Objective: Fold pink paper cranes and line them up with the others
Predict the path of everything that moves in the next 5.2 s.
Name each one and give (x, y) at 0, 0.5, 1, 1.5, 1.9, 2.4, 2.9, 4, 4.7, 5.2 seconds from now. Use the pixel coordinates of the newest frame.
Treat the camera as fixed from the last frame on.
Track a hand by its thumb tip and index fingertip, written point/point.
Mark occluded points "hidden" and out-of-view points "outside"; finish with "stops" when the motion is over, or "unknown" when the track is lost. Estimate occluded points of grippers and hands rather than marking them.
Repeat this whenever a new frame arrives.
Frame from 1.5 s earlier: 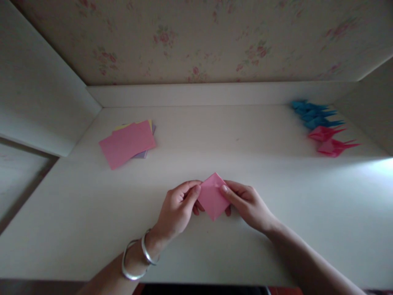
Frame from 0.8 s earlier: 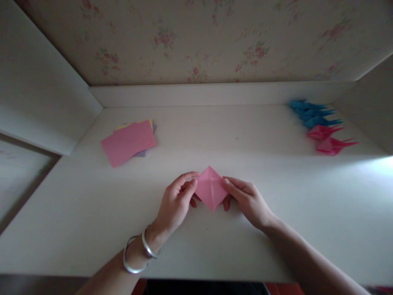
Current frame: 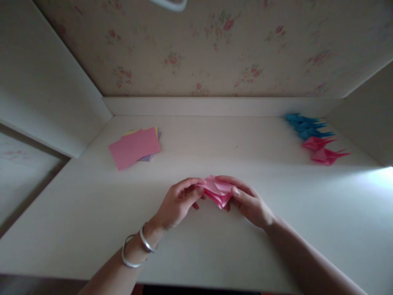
folded pink origami paper: (217, 192) (215, 192) (213, 193) (215, 192) (211, 189) (207, 192) (210, 193) (209, 196) (211, 198) (215, 198)
left hand: (203, 188)/(207, 185) (200, 182)/(205, 188) (202, 181)/(205, 192) (209, 194)/(211, 186) (205, 202)/(210, 184) (201, 202)/(213, 189) (211, 203)/(216, 188) (213, 204)/(216, 192) (213, 199)/(216, 202) (212, 194)/(218, 196)
right hand: (229, 189)/(216, 180) (223, 201)/(212, 184) (222, 187)/(211, 188) (223, 187)/(216, 188) (223, 194)/(216, 191) (217, 201)/(209, 193) (221, 193)/(215, 192) (220, 198)/(214, 190) (220, 192)/(213, 194) (222, 188)/(219, 194)

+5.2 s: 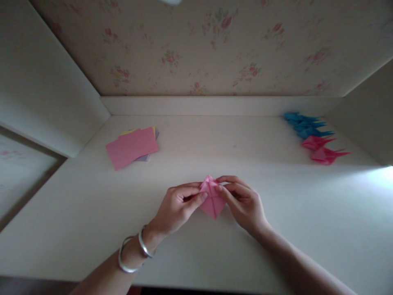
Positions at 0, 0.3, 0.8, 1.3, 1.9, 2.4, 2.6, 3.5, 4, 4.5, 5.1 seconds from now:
folded pink origami paper: (211, 198) (210, 198) (210, 199) (212, 201) (213, 204) (213, 205) (214, 204) (217, 216) (207, 188) (207, 197) (215, 206)
left hand: (209, 195)/(214, 197) (205, 192)/(208, 181) (205, 193)/(210, 184) (209, 197)/(209, 182) (210, 198)/(208, 185) (208, 198)/(210, 198) (207, 197)/(210, 195) (212, 217)/(220, 206) (209, 199)/(205, 194) (211, 200)/(209, 197) (205, 203)/(212, 196)
right hand: (219, 188)/(216, 195) (218, 188)/(217, 197) (215, 188)/(218, 191) (216, 187)/(219, 191) (210, 193)/(213, 183) (212, 199)/(210, 176) (213, 198)/(210, 175) (222, 209)/(212, 175) (219, 193)/(209, 192) (213, 198)/(214, 208) (224, 196)/(219, 197)

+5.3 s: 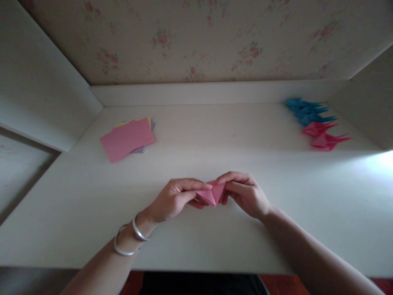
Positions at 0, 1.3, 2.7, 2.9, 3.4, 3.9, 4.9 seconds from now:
folded pink origami paper: (211, 193) (207, 189) (209, 184) (210, 185) (209, 186) (210, 192) (210, 194)
left hand: (202, 194)/(214, 191) (205, 184)/(210, 182) (200, 179)/(203, 173) (202, 182)/(205, 176) (202, 183)/(205, 177) (206, 189)/(211, 183) (201, 186)/(203, 192)
right hand: (221, 185)/(216, 185) (212, 183)/(207, 184) (215, 178)/(212, 175) (215, 180)/(211, 177) (214, 181)/(210, 176) (211, 185)/(209, 193) (210, 187)/(212, 197)

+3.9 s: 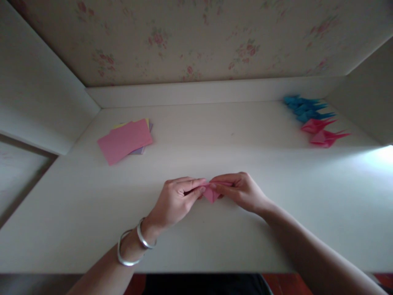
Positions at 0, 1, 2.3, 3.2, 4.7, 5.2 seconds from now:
folded pink origami paper: (211, 192) (211, 194) (203, 178) (205, 175) (205, 180) (216, 183)
left hand: (206, 189)/(211, 183) (201, 186)/(203, 192) (201, 183)/(204, 181) (205, 182)/(206, 173) (202, 182)/(206, 168) (209, 190)/(212, 171)
right hand: (212, 185)/(210, 193) (211, 187)/(213, 197) (215, 181)/(215, 171) (208, 189)/(203, 175) (210, 186)/(205, 172) (221, 182)/(211, 175)

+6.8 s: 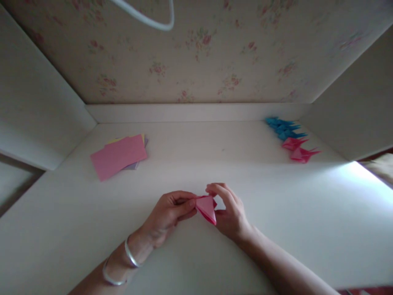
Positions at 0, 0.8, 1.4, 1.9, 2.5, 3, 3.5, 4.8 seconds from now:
folded pink origami paper: (206, 208) (202, 204) (199, 197) (200, 196) (197, 197) (199, 207) (200, 213) (192, 220)
left hand: (198, 203)/(197, 198) (198, 199)/(202, 195) (190, 193)/(195, 188) (191, 193)/(193, 188) (195, 199)/(194, 190) (194, 197)/(198, 196) (196, 201)/(199, 199) (194, 198)/(194, 200)
right hand: (208, 202)/(206, 190) (204, 200)/(201, 201) (214, 190)/(210, 192) (207, 192)/(202, 202) (206, 194)/(205, 194) (203, 200)/(199, 192) (204, 200)/(202, 208) (194, 236)/(188, 219)

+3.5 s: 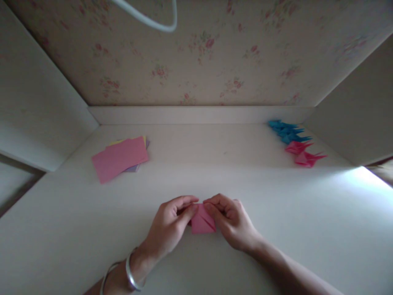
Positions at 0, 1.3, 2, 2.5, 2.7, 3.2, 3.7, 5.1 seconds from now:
folded pink origami paper: (203, 219) (194, 226) (195, 232) (196, 227) (201, 218) (208, 210) (208, 204) (204, 204)
left hand: (199, 205)/(202, 204) (196, 203)/(197, 205) (199, 208)/(199, 210) (195, 205)/(195, 205) (193, 208)/(196, 206) (199, 219)/(205, 203) (197, 209)/(204, 202) (197, 205)/(201, 198)
right hand: (207, 205)/(205, 213) (197, 244)/(190, 225) (198, 259)/(186, 228) (206, 239)/(189, 222) (208, 228)/(194, 215) (214, 210)/(202, 207) (212, 207)/(201, 203) (210, 206)/(205, 195)

